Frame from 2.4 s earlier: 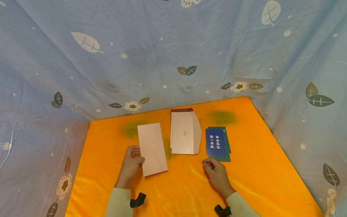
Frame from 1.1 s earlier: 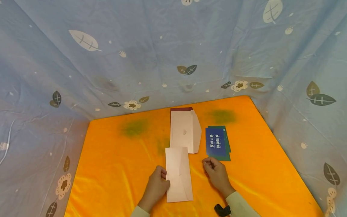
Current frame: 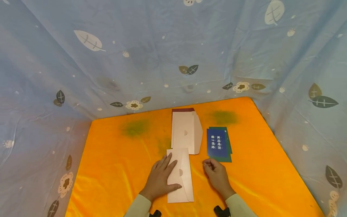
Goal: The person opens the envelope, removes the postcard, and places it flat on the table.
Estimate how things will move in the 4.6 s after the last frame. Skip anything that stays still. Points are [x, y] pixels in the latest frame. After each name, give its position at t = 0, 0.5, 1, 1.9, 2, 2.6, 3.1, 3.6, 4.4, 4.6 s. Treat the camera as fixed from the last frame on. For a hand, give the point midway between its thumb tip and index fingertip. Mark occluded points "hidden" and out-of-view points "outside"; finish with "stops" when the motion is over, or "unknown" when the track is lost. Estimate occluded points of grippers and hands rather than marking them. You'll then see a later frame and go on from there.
right hand: [204, 165] [198, 167] [188, 175] [185, 177] [186, 178] [186, 177] [191, 175] [196, 173] stops

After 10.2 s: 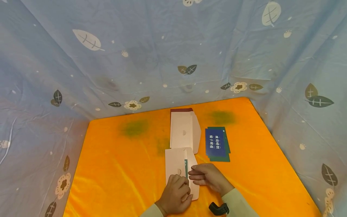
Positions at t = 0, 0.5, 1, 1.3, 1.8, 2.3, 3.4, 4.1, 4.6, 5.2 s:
green postcard with white text: [187, 169] [186, 169] [186, 168] [185, 168] [187, 172] [188, 170] [195, 157] [196, 150] [199, 146] [201, 142]
right hand: [193, 169] [190, 173] [187, 175] [187, 175] [190, 173] [193, 171] [206, 158] [208, 151] [211, 146] [214, 142]

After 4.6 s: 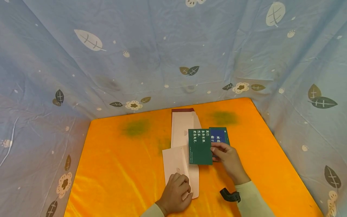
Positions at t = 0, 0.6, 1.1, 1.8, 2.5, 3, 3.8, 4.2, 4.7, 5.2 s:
pale pink envelope: [180, 172] [180, 172] [180, 172] [180, 172] [180, 172] [180, 171] [180, 172] [180, 172] [176, 169] [176, 159]
green postcard with white text: [200, 146] [203, 142] [205, 139] [209, 136] [213, 134] [216, 136] [219, 144] [219, 146] stops
left hand: [191, 194] [191, 194] [192, 195] [193, 197] [193, 196] [193, 196] [193, 197] [193, 197] [191, 193] [189, 180]
right hand: [212, 147] [215, 143] [218, 139] [222, 136] [225, 135] [228, 137] [229, 144] [231, 146] [232, 148] [231, 149]

